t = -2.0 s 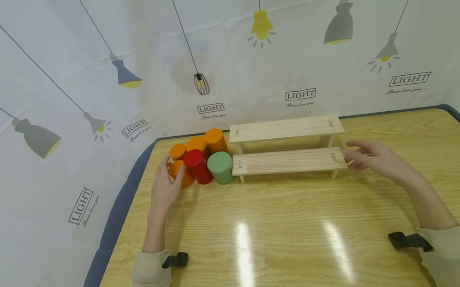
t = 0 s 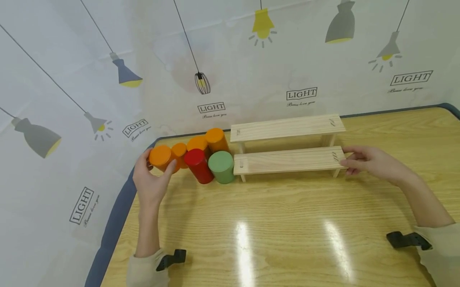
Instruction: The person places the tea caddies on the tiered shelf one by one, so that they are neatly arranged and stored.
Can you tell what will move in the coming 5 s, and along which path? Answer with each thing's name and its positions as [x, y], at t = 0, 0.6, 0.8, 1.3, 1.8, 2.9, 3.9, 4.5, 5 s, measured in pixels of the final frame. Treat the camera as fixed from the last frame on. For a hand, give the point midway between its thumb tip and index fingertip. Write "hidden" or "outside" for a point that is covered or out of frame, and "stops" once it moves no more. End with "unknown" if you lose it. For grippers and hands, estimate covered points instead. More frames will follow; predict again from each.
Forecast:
short orange tea caddy: [165, 159] [188, 155] [201, 155] [229, 154] [248, 151] [304, 150] [325, 149] [327, 147] [328, 146]
left hand: [168, 155] [192, 150] [204, 150] [232, 151] [250, 148] [304, 147] [323, 144] stops

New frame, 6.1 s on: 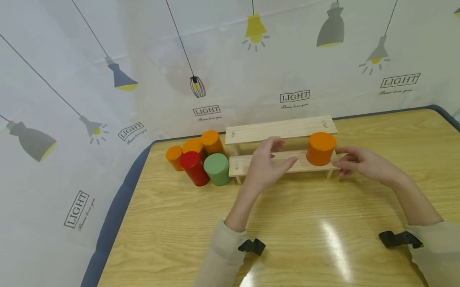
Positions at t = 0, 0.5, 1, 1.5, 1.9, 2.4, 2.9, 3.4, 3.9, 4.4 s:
tall red tea caddy: [194, 168] [194, 168] [194, 168] [194, 168] [194, 168] [194, 168] [193, 167] [193, 167] [191, 166] [182, 159]
left hand: [288, 150] [270, 150] [251, 153] [229, 153] [213, 157] [198, 156] [195, 158] [197, 162] [195, 162] [189, 155]

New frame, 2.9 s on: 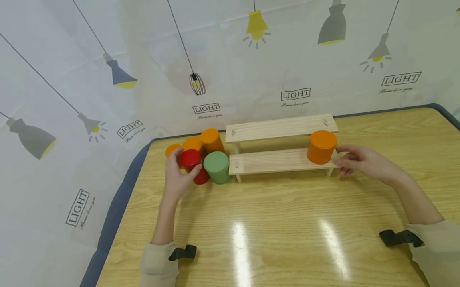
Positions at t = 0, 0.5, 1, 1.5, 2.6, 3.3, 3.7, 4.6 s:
tall red tea caddy: [194, 166] [194, 166] [192, 165] [183, 157] [218, 155] [253, 150] [273, 148] [288, 145]
left hand: [195, 157] [197, 161] [195, 161] [189, 153] [221, 150] [255, 146] [274, 143] [289, 141]

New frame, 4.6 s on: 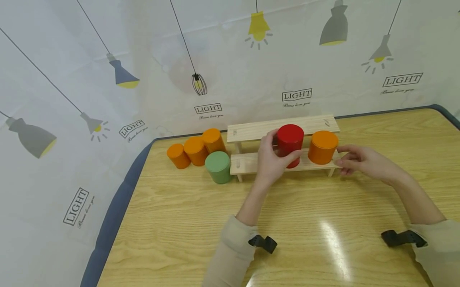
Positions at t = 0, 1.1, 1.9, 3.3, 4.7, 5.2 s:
left hand: [290, 141] [285, 141] [265, 145] [220, 157] [219, 162] [216, 158]

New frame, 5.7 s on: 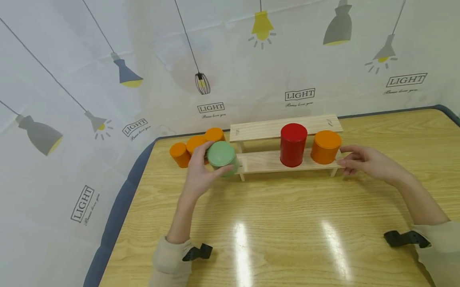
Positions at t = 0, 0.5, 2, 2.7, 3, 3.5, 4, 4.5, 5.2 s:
green tea caddy: [223, 158] [239, 158] [254, 153] stops
left hand: [224, 155] [241, 154] [256, 148] [251, 146] [243, 143] [226, 142] [200, 147] [184, 152] [179, 154]

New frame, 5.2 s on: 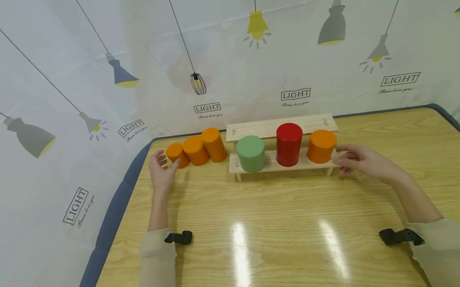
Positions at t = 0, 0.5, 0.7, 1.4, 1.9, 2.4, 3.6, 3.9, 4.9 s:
slim orange tea caddy: [178, 155] [177, 155] [177, 155] [173, 155] [169, 152] [169, 147] [214, 128] [229, 124] [261, 115]
left hand: [175, 155] [178, 152] [179, 152] [176, 151] [172, 147] [172, 142] [215, 124] [229, 121] [260, 113]

